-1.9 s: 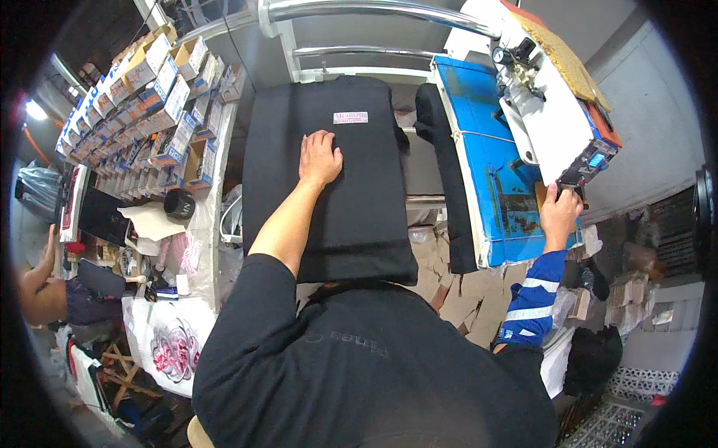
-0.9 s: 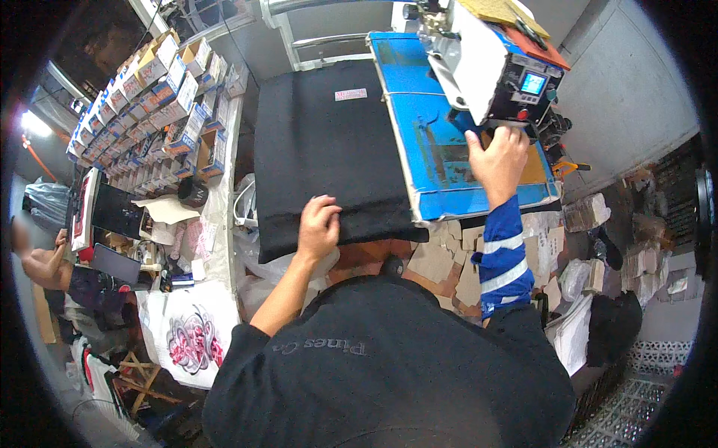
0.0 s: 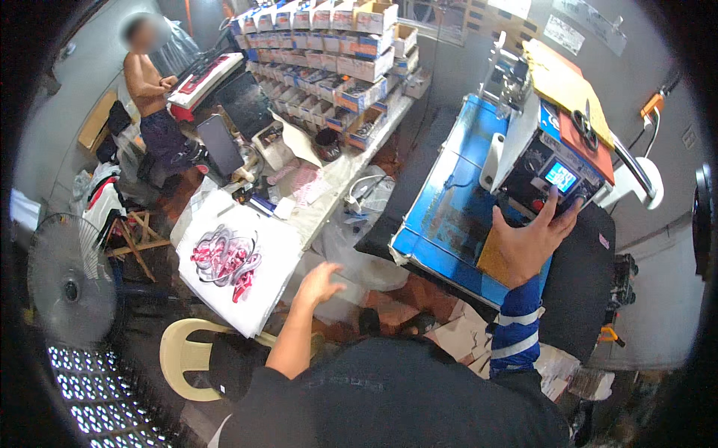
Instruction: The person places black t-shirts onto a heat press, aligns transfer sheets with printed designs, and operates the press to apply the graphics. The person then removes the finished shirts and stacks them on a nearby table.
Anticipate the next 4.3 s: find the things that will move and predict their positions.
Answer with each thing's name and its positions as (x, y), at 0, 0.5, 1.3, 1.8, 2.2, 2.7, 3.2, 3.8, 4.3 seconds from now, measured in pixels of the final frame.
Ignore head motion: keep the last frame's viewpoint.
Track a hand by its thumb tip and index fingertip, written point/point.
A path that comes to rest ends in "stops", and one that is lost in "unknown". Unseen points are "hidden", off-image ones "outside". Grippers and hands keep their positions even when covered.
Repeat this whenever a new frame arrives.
black t-shirt with Medical Technology print: (581, 280) (585, 277) (648, 317) (544, 419) outside (527, 430) (548, 388) (606, 330) (607, 316)
left hand: (341, 282)/(337, 270) (415, 351)/(419, 333) (561, 299)/(564, 304) (530, 376)/(531, 365) (484, 422)/(497, 407) (480, 407)/(481, 387) (519, 374)/(519, 372) (569, 309)/(575, 306) (581, 288)/(583, 280)
right hand: (501, 209)/(555, 184) (549, 306)/(549, 305) (622, 317)/(622, 305) (583, 335)/(543, 364) (496, 442)/(492, 426) (559, 403)/(558, 399) (594, 364)/(597, 357) (625, 331)/(626, 328) (622, 321)/(621, 319)

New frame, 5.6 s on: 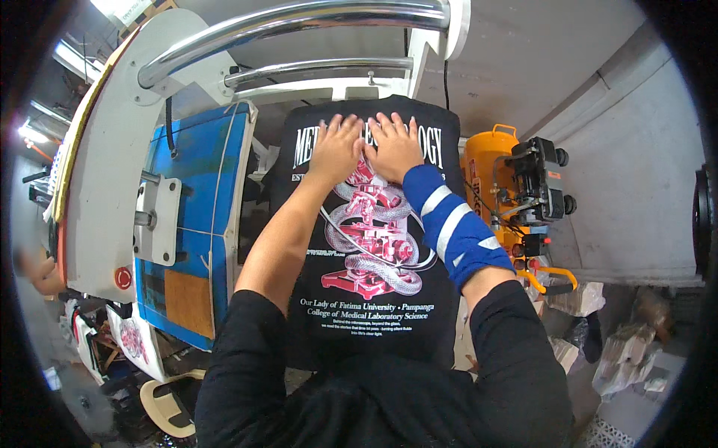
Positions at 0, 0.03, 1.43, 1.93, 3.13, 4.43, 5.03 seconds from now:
black t-shirt with Medical Technology print: (368, 230) (367, 229) (360, 264) (345, 306) (359, 273) (364, 248) (362, 261)
left hand: (353, 136)/(350, 112) (350, 135)/(345, 113) (310, 275)/(290, 249) (339, 341)/(341, 324) (260, 285)/(263, 276) (276, 129)/(279, 128) (282, 148)/(276, 138)
right hand: (374, 139)/(380, 118) (374, 138)/(380, 116) (429, 290)/(454, 265) (373, 344)/(385, 320) (467, 317)/(463, 311) (372, 338)/(389, 314) (376, 339)/(390, 317)

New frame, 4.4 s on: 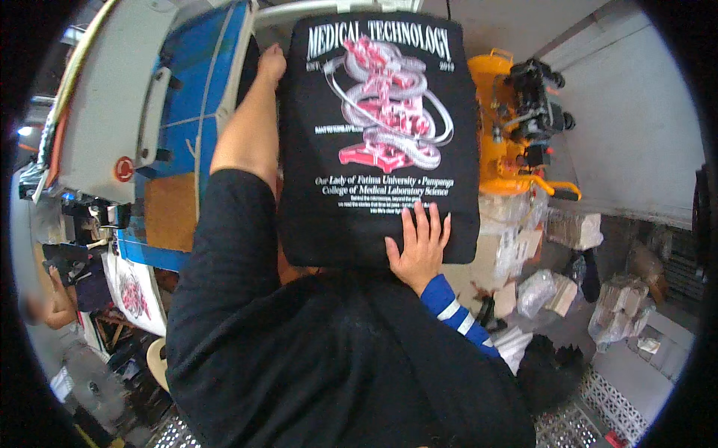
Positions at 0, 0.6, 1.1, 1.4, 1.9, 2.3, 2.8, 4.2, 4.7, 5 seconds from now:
heat press head with blue plate: (157, 129) (157, 129) (157, 129) (157, 129) (166, 123) (224, 125) (366, 91) (385, 86) stops
black t-shirt with Medical Technology print: (381, 137) (387, 143) (381, 135) (390, 135) (275, 85) stops
black t-shirt with small chest logo: hidden hidden hidden hidden hidden (131, 216) (131, 216) (187, 149) (177, 227) (266, 378)
left hand: (284, 45)/(286, 47) (293, 55)/(286, 47) (311, 243)/(286, 221) (150, 212)/(140, 200) (129, 176)/(129, 183) (239, 210)/(200, 185) (147, 252)/(149, 248) (137, 85)/(150, 79) (156, 132)/(145, 113) (208, 281)/(226, 285)
right hand: (390, 238)/(408, 211) (395, 239)/(408, 213) (445, 212)/(472, 187) (390, 241)/(397, 213) (386, 262)/(385, 240) (424, 222)/(439, 204) (426, 131)/(508, 126) (202, 154)/(212, 152) (50, 304)/(55, 289) unknown

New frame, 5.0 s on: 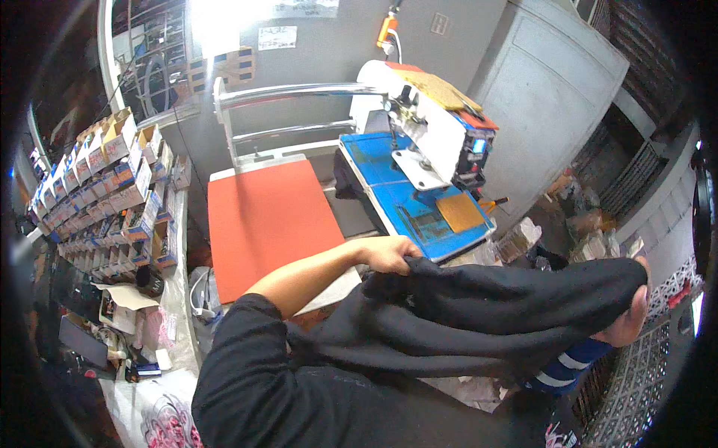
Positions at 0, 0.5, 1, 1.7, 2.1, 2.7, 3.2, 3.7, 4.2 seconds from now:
black t-shirt with small chest logo: (471, 319) (401, 357) (320, 335) (275, 300) (265, 268) (269, 234) (278, 244) (281, 243) (278, 255)
left hand: (399, 272)/(412, 269) (330, 365)/(335, 375) (256, 367)/(236, 368) (177, 307)/(173, 303) (149, 266)/(148, 263) (180, 174)/(177, 175) (242, 181)/(243, 168) (247, 175)/(249, 167) (198, 289)/(196, 283)
right hand: (629, 290)/(615, 273) (458, 306)/(457, 300) (416, 281)/(410, 275) (400, 248)/(398, 245) (393, 201)/(395, 203) (337, 132)/(339, 132) (292, 173)/(295, 162) (288, 179)/(293, 166) (343, 247)/(351, 234)

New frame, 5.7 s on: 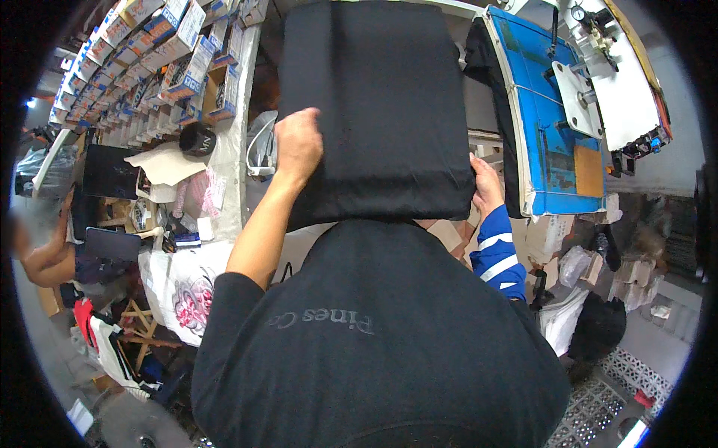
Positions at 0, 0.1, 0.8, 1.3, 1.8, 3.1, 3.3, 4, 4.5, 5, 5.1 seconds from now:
black t-shirt with small chest logo: (376, 118) (379, 115) (373, 110) (371, 120) (373, 125) (368, 103) (370, 105) (375, 102) (373, 111) stops
left hand: (309, 127)/(313, 113) (271, 136)/(266, 128) (269, 171)/(277, 170) (265, 178)/(275, 175) (277, 182)/(283, 183) (272, 27)/(272, 36) (278, 27)/(275, 36) (361, 24)/(358, 13) (289, 25)/(283, 31) (287, 18)/(280, 24) (290, 15)/(282, 15)
right hand: (470, 154)/(464, 156) (471, 154)/(462, 155) (479, 164)/(473, 164) (480, 167)/(472, 165) (481, 172)/(464, 171) (464, 31)/(465, 41) (460, 37)/(462, 46) (372, 23)/(376, 15) (451, 25)/(457, 30) (444, 16)/(449, 22) (441, 13)/(447, 16)

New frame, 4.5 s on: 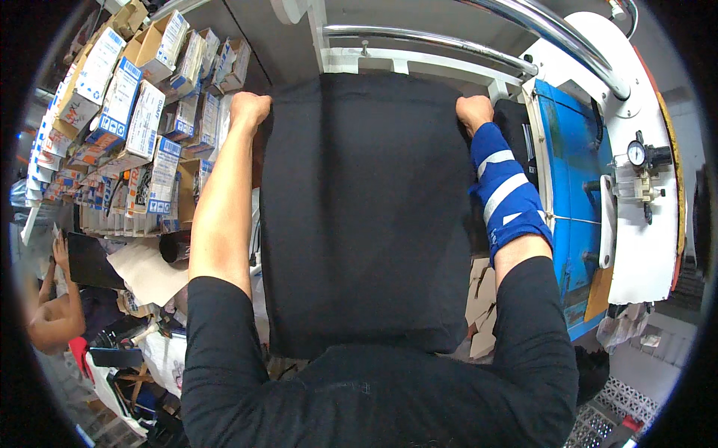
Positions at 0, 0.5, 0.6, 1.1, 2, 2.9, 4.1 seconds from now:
black t-shirt with small chest logo: (365, 213) (363, 208) (361, 210) (366, 214) (362, 220) (361, 265) (351, 265)
left hand: (265, 103)/(260, 107) (263, 92)/(256, 98) (266, 91)/(256, 89) (279, 107)/(266, 99) (258, 129)/(252, 130) (265, 298)/(272, 295) (250, 349)/(227, 355)
right hand: (461, 102)/(466, 105) (452, 87)/(456, 93) (449, 87)/(456, 88) (451, 111)/(444, 115) (462, 127)/(462, 127) (477, 288)/(466, 281) (417, 270)/(423, 248)

